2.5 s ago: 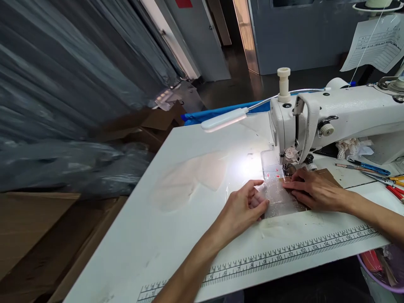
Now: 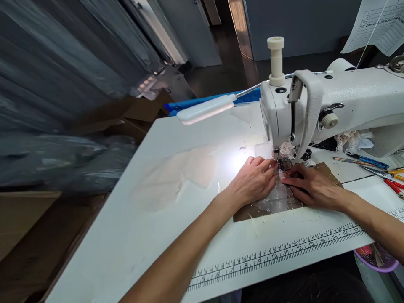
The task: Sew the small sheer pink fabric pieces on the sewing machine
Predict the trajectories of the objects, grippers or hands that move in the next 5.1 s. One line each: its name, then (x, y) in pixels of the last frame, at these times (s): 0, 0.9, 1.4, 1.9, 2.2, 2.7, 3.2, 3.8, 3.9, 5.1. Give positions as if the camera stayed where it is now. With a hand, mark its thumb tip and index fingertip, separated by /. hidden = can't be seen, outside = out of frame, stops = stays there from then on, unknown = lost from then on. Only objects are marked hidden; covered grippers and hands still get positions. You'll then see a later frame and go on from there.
sheer pink fabric piece: (274, 189) (274, 190) (273, 190) (275, 185) (275, 179) (277, 173) (277, 180) (275, 179) (274, 178) (266, 162)
left hand: (277, 175)/(278, 169) (277, 179)/(280, 168) (279, 178)/(280, 166) (279, 174)/(277, 165) (280, 181)/(280, 181) (278, 181)/(278, 179) (279, 196)/(280, 198) (281, 200)/(282, 200) (280, 206)/(283, 201) (279, 198)/(282, 178)
right hand: (291, 187)/(279, 184) (292, 188)/(280, 185) (291, 186)/(281, 184) (291, 185)/(278, 179) (292, 185)/(280, 178) (297, 178)/(285, 175) (293, 184)/(281, 176) (293, 187)/(280, 181) (292, 188)/(280, 183) (290, 185)/(279, 178)

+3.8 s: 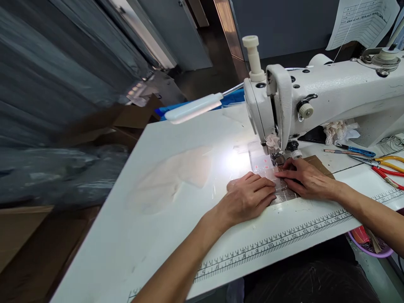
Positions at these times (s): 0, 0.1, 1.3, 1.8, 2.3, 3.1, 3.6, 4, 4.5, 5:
sheer pink fabric piece: (265, 172) (263, 171) (253, 154) (253, 150) (252, 148) (240, 125) (233, 111) stops
left hand: (274, 193)/(276, 193) (273, 199)/(276, 194) (272, 191)/(275, 173) (273, 188)/(272, 167) (274, 186)/(270, 166) unknown
right hand: (285, 180)/(273, 175) (284, 181)/(274, 177) (282, 178)/(272, 172) (284, 173)/(277, 170) (286, 158)/(286, 165) (290, 165)/(287, 170) (291, 164)/(286, 171) (290, 165)/(286, 171) stops

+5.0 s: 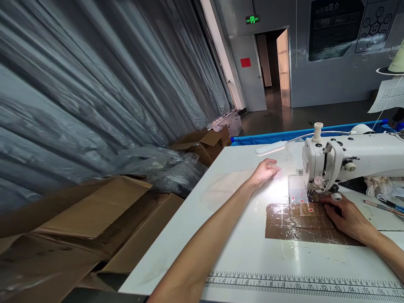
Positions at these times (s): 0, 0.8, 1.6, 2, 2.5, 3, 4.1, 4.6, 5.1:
sheer pink fabric piece: hidden (220, 192) (243, 192) (303, 236) (314, 217) (310, 202) (298, 216) stops
left hand: (278, 170)/(277, 163) (214, 183)/(217, 183) (236, 186)/(241, 186) (336, 289)/(334, 259) (295, 220)/(305, 205) (297, 182)/(297, 183) (292, 208)/(285, 189) (296, 207)/(283, 192) (295, 212)/(284, 193)
right hand: (326, 204)/(323, 212) (324, 208)/(321, 209) (319, 229)/(319, 234) (295, 233)/(297, 232) (326, 211)/(324, 207) (327, 213)/(325, 210) (314, 219)/(305, 214) (320, 218)/(308, 213) (320, 218)/(308, 213)

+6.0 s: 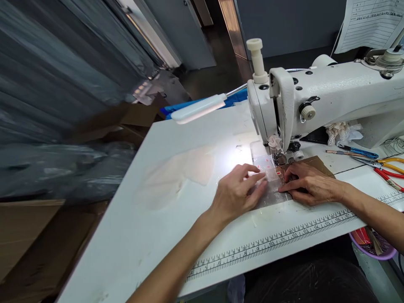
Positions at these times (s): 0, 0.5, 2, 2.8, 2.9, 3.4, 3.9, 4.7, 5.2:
sheer pink fabric piece: (269, 183) (272, 181) (271, 179) (268, 173) (268, 173) (266, 167) (265, 163) (261, 154) (259, 151)
left hand: (263, 179)/(265, 175) (272, 170)/(273, 164) (275, 173)/(276, 171) (275, 178)/(274, 183) (275, 178)/(274, 182) (274, 184)/(274, 187) (272, 186)/(274, 182) (273, 182)/(274, 170) (275, 180)/(273, 166)
right hand: (291, 192)/(278, 194) (286, 182)/(274, 180) (288, 182)/(277, 182) (286, 180)/(274, 173) (286, 180)/(275, 175) (285, 177)/(274, 170) (285, 180)/(273, 174) (285, 174)/(276, 168) (287, 159)/(283, 162)

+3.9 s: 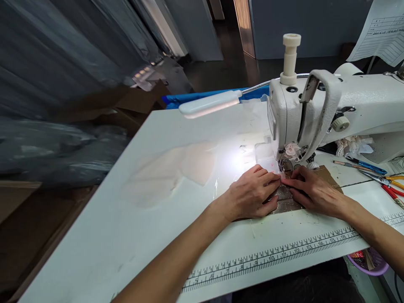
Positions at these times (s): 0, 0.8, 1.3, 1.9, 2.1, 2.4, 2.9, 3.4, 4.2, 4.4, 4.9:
sheer pink fabric piece: (271, 168) (268, 158) (265, 154) (262, 146) (257, 126) (235, 123) hidden hidden hidden hidden hidden
sheer pink fabric piece: hidden hidden hidden hidden hidden hidden hidden (160, 176) (257, 206) (289, 240) (279, 184)
left hand: (277, 193)/(278, 189) (278, 189)/(279, 176) (280, 187)/(278, 171) (263, 133)/(256, 147) (257, 124)/(255, 134) (234, 131)/(236, 128) (234, 135)/(235, 134) (151, 156)/(149, 150) (258, 214)/(253, 219) (290, 257)/(287, 248) (257, 162)/(260, 163)
right hand: (291, 188)/(279, 181) (292, 182)/(281, 174) (296, 166)/(289, 169) (300, 174)/(293, 174) (300, 173)/(294, 175) (299, 174)/(295, 180) (300, 174)/(292, 172) (299, 177)/(292, 172) unknown

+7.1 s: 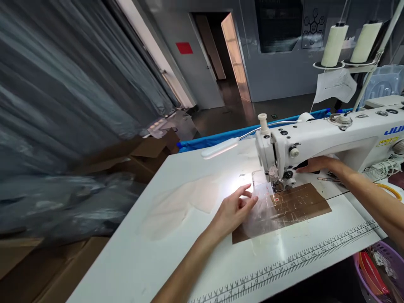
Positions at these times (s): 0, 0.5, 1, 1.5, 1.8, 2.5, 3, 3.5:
left hand: (256, 196)/(254, 186) (260, 237)/(264, 240) (256, 223)/(258, 198) (261, 233)/(265, 232) (264, 224)/(268, 224) (271, 229)/(276, 226) (268, 227)/(273, 227) (269, 226)/(273, 226)
right hand: (296, 171)/(295, 162) (286, 210)/(275, 204) (276, 211)/(268, 204) (279, 209)/(269, 203) (278, 205)/(267, 199) (283, 205)/(270, 201) (285, 205)/(272, 202) (287, 202)/(273, 200)

